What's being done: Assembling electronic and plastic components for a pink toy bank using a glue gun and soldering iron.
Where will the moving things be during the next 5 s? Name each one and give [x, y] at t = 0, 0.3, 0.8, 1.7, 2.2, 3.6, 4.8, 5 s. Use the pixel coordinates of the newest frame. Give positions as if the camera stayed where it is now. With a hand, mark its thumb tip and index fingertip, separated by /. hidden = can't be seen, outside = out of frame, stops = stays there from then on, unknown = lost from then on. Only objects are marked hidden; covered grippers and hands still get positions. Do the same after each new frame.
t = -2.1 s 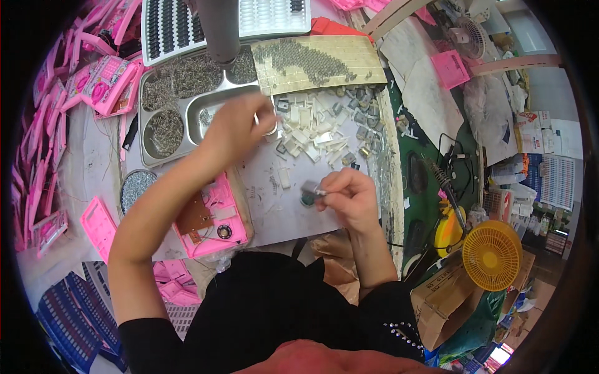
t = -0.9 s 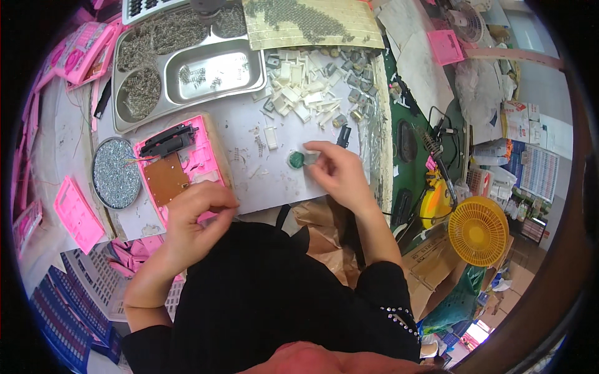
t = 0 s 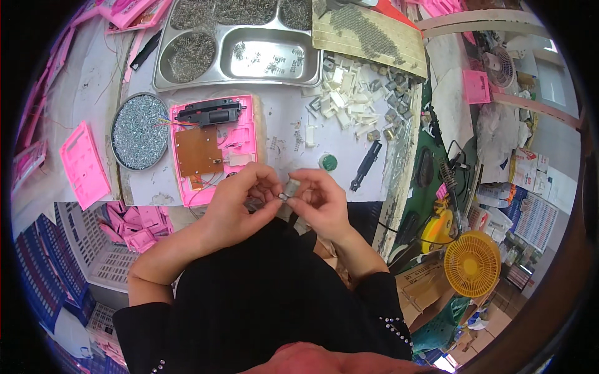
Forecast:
small grey metal motor: [291, 188] [285, 197] [252, 193] [276, 116] [244, 135] hidden [236, 134] [239, 135]
left hand: [274, 202]/[274, 182] [264, 200]/[267, 192] [243, 196]/[238, 190] [226, 153]/[222, 139] [221, 173]/[223, 165] [212, 171]/[212, 157] [228, 132]/[227, 132] [228, 138]/[227, 135]
right hand: [287, 204]/[288, 175] [280, 205]/[284, 184] [261, 204]/[259, 192] [278, 128]/[282, 109] [251, 146]/[248, 128] [226, 143]/[214, 132] [243, 133]/[248, 123] [244, 131]/[246, 120]

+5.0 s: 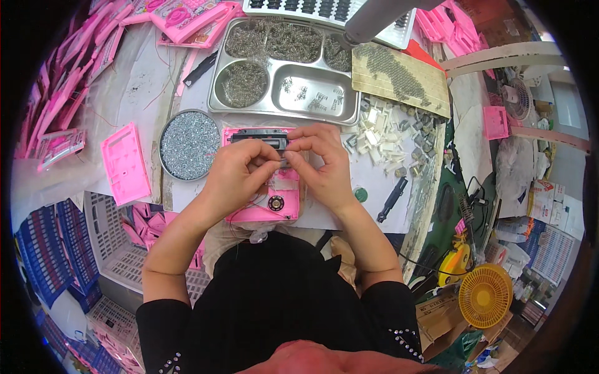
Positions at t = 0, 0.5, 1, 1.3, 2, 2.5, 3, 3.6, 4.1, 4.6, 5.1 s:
black-handled soldering iron: [471, 223] [471, 223] [471, 223] [468, 240] [313, 153] [303, 148] [351, 199] [342, 210] [339, 209] [341, 211] [346, 210]
left hand: [274, 165]/[274, 161] [270, 161]/[268, 159] [260, 162]/[261, 161] [264, 160]/[264, 156] [268, 160]/[271, 159] [270, 161]/[271, 163] [283, 169]/[279, 164] stops
right hand: [289, 160]/[292, 151] [282, 163]/[285, 157] [451, 238]/[456, 234] [469, 237]/[469, 238] [297, 165]/[306, 132] [283, 164]/[296, 131] [338, 204]/[345, 191] [333, 215]/[336, 203] [331, 214]/[334, 202] [334, 217]/[334, 205] [339, 216]/[341, 203]

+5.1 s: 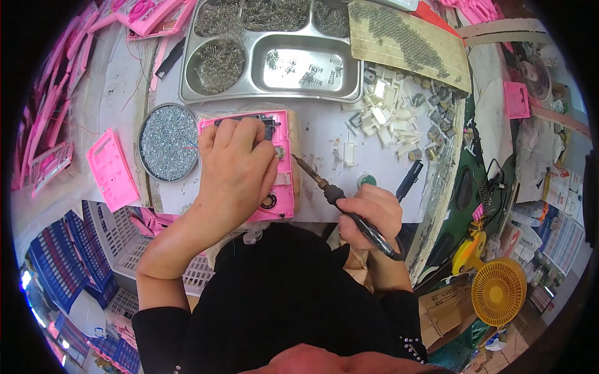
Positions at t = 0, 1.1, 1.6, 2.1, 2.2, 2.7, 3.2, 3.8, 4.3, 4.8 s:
left hand: [271, 161]/[266, 156] [268, 159]/[268, 152] [270, 159]/[269, 152] [270, 159]/[268, 152] [270, 160]/[268, 152] [270, 158]/[267, 153] [272, 156]/[267, 151] [272, 155]/[267, 150] [274, 159]/[267, 147] [211, 161]/[207, 152]
right hand: [341, 213]/[343, 198] [336, 210]/[336, 200] [333, 211]/[330, 201] [337, 212]/[338, 200] [338, 212]/[339, 200] [336, 207]/[336, 196] [332, 205]/[332, 194] [335, 206]/[335, 193] stops

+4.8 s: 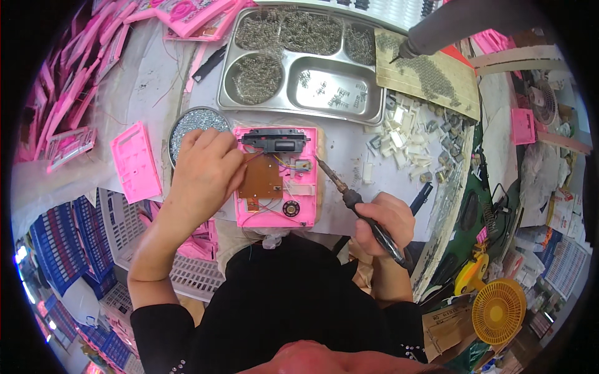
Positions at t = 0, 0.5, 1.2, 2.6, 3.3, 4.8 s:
black-handled soldering iron: [363, 212] [323, 148] [310, 146] [335, 207] [339, 208] [333, 204]
left hand: [241, 166]/[239, 158] [278, 158]/[276, 152] [275, 160]/[277, 160] [273, 163]/[268, 162] stops
right hand: [355, 216]/[360, 204] [306, 166]/[315, 129] [289, 162]/[296, 123] [326, 205]/[323, 197] [328, 206]/[326, 199] [325, 202]/[321, 194]

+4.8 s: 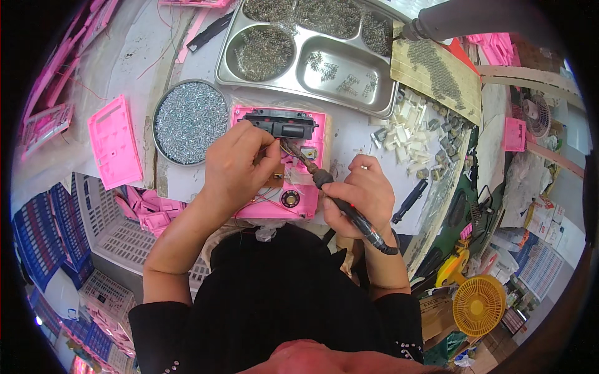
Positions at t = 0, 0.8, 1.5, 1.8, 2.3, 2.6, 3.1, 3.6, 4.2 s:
black-handled soldering iron: [339, 197] [374, 217] [409, 229] [412, 236] [376, 240] [369, 236] [370, 237] [395, 242] [394, 239]
left hand: [274, 143]/[269, 146] [272, 144]/[267, 143] [289, 179]/[295, 170] [283, 189]/[287, 182] [277, 189]/[281, 182] [277, 190]/[282, 183] [278, 189]/[282, 182] [282, 191]/[290, 184] [280, 190]/[288, 184]
right hand: [329, 194]/[328, 187] [350, 206]/[355, 198] [370, 214]/[378, 206] [375, 223]/[382, 215] [347, 231]/[346, 225] [343, 229]/[343, 222] [345, 233]/[346, 221] [365, 234]/[369, 225] [365, 235]/[369, 223]

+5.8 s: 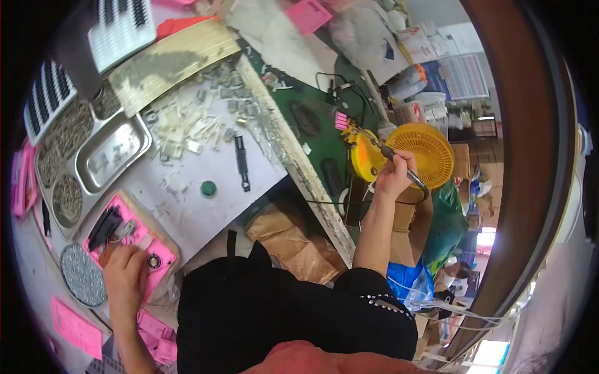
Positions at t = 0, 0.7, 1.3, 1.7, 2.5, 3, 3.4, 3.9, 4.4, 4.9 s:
black-handled soldering iron: [397, 161] [322, 120] [322, 120] [322, 120] [322, 120] [322, 120] [322, 120] hidden hidden hidden
left hand: [143, 264]/[142, 256] [147, 273]/[139, 258] [149, 273]/[142, 258] [145, 246]/[130, 227] [147, 249]/[132, 231] [147, 252]/[133, 222] [150, 252]/[134, 223] [140, 256]/[126, 234] [136, 249]/[129, 232] [127, 243]/[119, 234]
right hand: [389, 156]/[390, 153] [312, 159]/[305, 141] [149, 214]/[148, 208] [141, 219]/[146, 212] [139, 220]/[143, 213] [152, 216]/[144, 209] [148, 231]/[142, 224] [133, 219]/[140, 211] [126, 213]/[132, 208] [125, 208]/[128, 199]

